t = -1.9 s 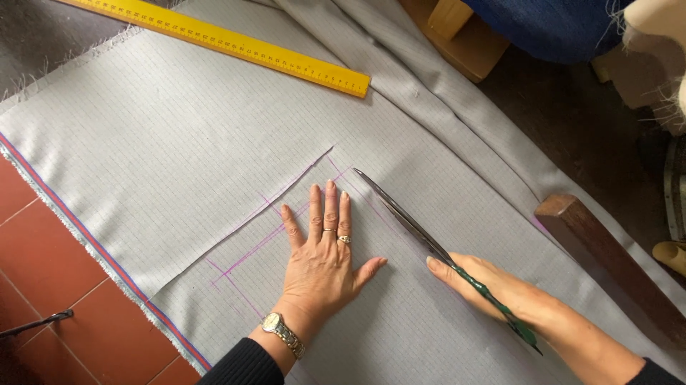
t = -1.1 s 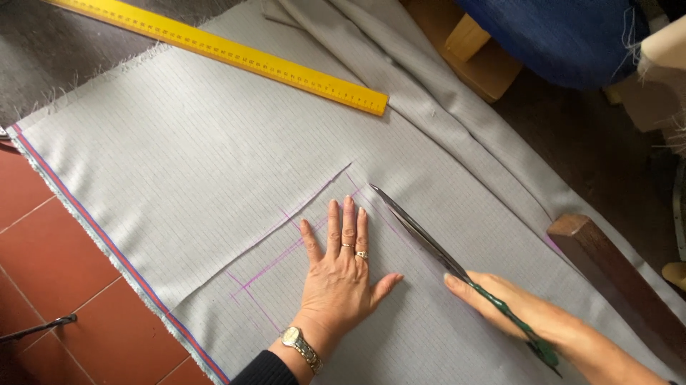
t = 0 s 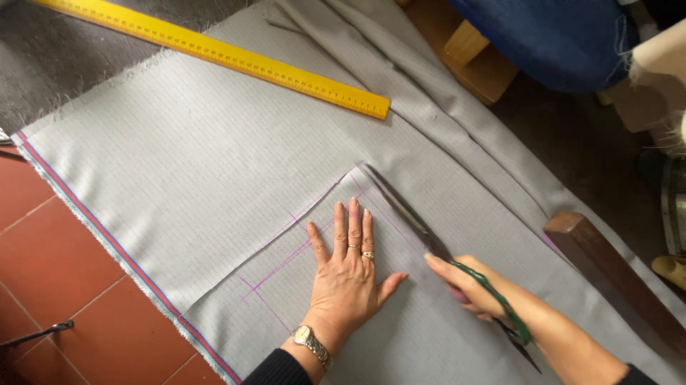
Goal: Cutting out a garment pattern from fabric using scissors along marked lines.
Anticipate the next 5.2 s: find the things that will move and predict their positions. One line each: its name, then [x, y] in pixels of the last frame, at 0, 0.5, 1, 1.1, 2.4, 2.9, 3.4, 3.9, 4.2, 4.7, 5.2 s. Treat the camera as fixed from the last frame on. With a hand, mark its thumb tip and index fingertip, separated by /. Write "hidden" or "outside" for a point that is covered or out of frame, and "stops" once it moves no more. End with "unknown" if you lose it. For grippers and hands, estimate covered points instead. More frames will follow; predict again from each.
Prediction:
green-handled tailor's scissors: [445, 259] [590, 351] outside [673, 383] [659, 379] stops
small crumpled grey fabric scrap: hidden hidden outside outside outside outside [153, 300] [97, 132] [49, 162] [1, 149] hidden
magenta tailor's chalk: hidden hidden hidden hidden hidden hidden hidden outside outside outside [159, 62]
left hand: [408, 275]/[367, 213] [397, 252]/[375, 197] [396, 312]/[380, 253] [397, 347]/[386, 290] outside outside [156, 318]/[178, 301] [72, 143]/[74, 118] [1, 163]/[13, 140] outside [70, 35]/[75, 1]
right hand: [427, 256]/[466, 284] [573, 362]/[600, 370] outside outside outside outside outside outside outside outside [127, 46]/[155, 48]

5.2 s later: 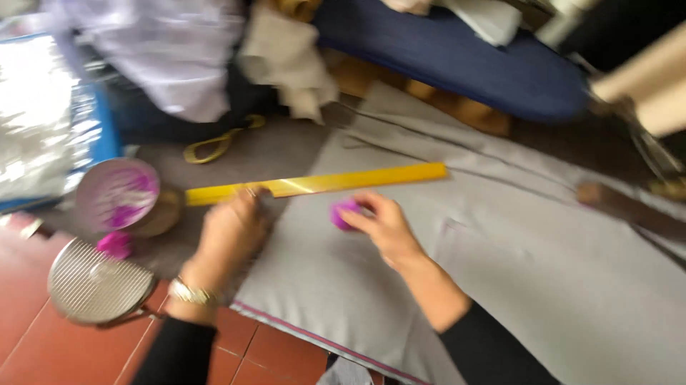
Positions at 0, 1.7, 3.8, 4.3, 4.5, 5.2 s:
long yellow ruler: [316, 184] [518, 231] [427, 187] [427, 187] hidden hidden
magenta tailor's chalk: [345, 214] outside [490, 214] [490, 214] [490, 214] hidden
left hand: [265, 218]/[262, 197] [478, 244]/[497, 227] unknown
right hand: [340, 216]/[344, 208] outside outside outside outside outside

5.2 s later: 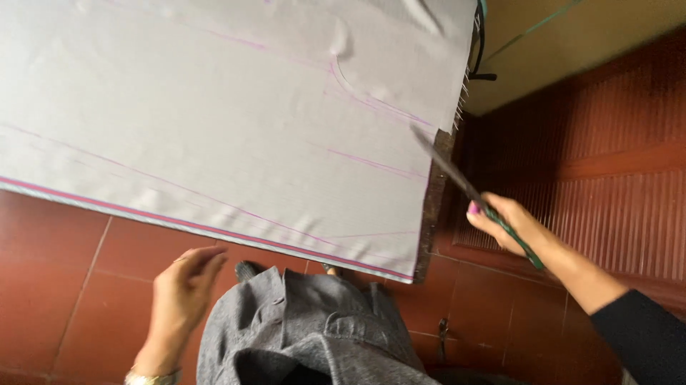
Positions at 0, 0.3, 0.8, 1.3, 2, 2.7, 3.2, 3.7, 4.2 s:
green-handled tailor's scissors: [474, 198] [526, 248] [541, 290] [512, 296] [499, 297] [492, 293] [483, 291] [482, 293] [476, 300]
grey fabric with striped selvage: [236, 118] [236, 118] [236, 118] [236, 118] [236, 118] [236, 118] [236, 118] [236, 118] [352, 203]
left hand: [224, 258]/[227, 254] [385, 254]/[370, 218] [412, 287]/[407, 273] [404, 284]/[410, 290] [408, 283]/[416, 289] stops
right hand: [470, 217]/[474, 221] [510, 256]/[525, 266] [531, 282]/[528, 302] [502, 292]/[495, 297] [494, 295]/[481, 299] [480, 291]/[482, 288] [478, 290]/[468, 280] [473, 291]/[492, 289] [467, 295]/[456, 296]

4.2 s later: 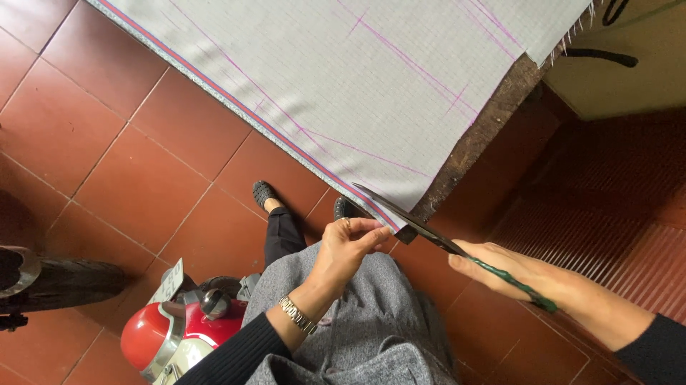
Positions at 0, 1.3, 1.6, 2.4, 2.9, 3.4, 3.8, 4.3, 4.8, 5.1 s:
green-handled tailor's scissors: [452, 248] [446, 247] [443, 248] [415, 236] [401, 226] [389, 216] [392, 218] [368, 202] [364, 200] [361, 197]
grey fabric with striped selvage: [354, 86] [337, 71] [331, 59] [312, 41] [295, 24] [284, 9] [278, 5] outside outside outside
left hand: [387, 225]/[387, 229] [352, 196]/[357, 207] [351, 198]/[353, 207] [349, 199]/[351, 207] [291, 156]/[289, 160] [298, 156]/[303, 166] [298, 156]/[303, 167] [295, 157]/[302, 164] [292, 154]/[298, 162] [278, 147]/[284, 153]
right hand: [453, 264]/[439, 265] [438, 259]/[474, 267] [435, 257]/[446, 268] [403, 245]/[437, 260] [398, 238]/[424, 255] [378, 228]/[412, 242] [380, 230]/[417, 242] [361, 213]/[389, 227] [353, 210]/[386, 222] [355, 215]/[385, 225]

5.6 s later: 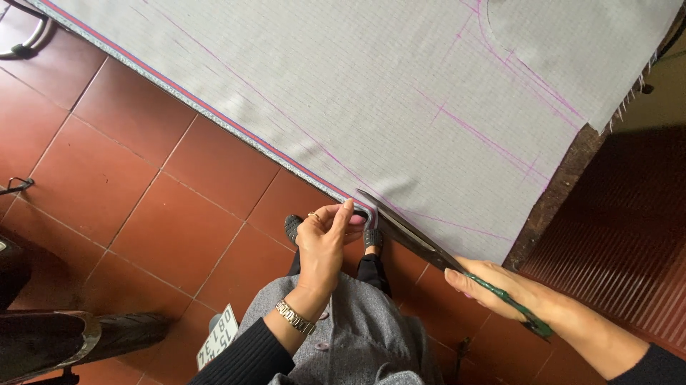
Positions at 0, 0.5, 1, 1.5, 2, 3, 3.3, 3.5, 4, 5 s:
green-handled tailor's scissors: [450, 262] [445, 260] [433, 251] [421, 243] [398, 227] [381, 214] [375, 208] [374, 205] [372, 204] [353, 185]
grey fabric with striped selvage: [386, 107] [379, 103] [375, 94] [362, 96] [345, 85] [320, 56] [314, 47] [310, 45] [296, 33] [274, 3]
left hand: [349, 202]/[356, 211] [348, 203]/[355, 214] [347, 206]/[352, 214] [345, 205]/[349, 213] [341, 205]/[348, 214] [262, 154]/[261, 159] [263, 144]/[271, 154] [253, 130]/[267, 150] [253, 132]/[257, 152] [248, 123]/[252, 144]
right hand: [449, 274]/[467, 290] [439, 273]/[465, 283] [431, 265]/[453, 277] [411, 252]/[445, 264] [391, 236]/[413, 253] [374, 224]/[399, 239] [368, 217]/[394, 231] [364, 213]/[391, 223] [363, 214]/[389, 223] [341, 194]/[370, 204]

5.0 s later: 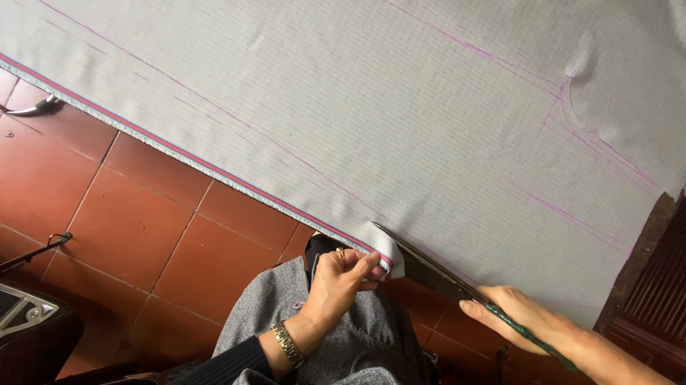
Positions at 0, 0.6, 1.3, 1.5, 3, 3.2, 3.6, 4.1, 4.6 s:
green-handled tailor's scissors: [472, 293] [450, 274] [446, 275] [445, 275] [391, 234] [391, 235] [394, 235] [418, 260] [401, 244]
grey fabric with striped selvage: [391, 134] [370, 121] [371, 119] [368, 118] [332, 101] [329, 100] [323, 97] [311, 89] [311, 89]
left hand: [377, 252]/[381, 270] [322, 226]/[326, 242] [348, 236]/[350, 255] [348, 238]/[349, 256] [346, 237]/[346, 256] [346, 236]/[345, 257] [338, 242]/[338, 262] [311, 146]/[318, 104] [266, 220]/[266, 188]
right hand: [463, 304]/[494, 314] [447, 288]/[463, 304] [434, 282]/[465, 295] [435, 283]/[468, 292] [383, 248]/[417, 257] [385, 247]/[419, 262] [383, 248]/[410, 252] [417, 281]/[404, 267] [389, 254]/[368, 249]

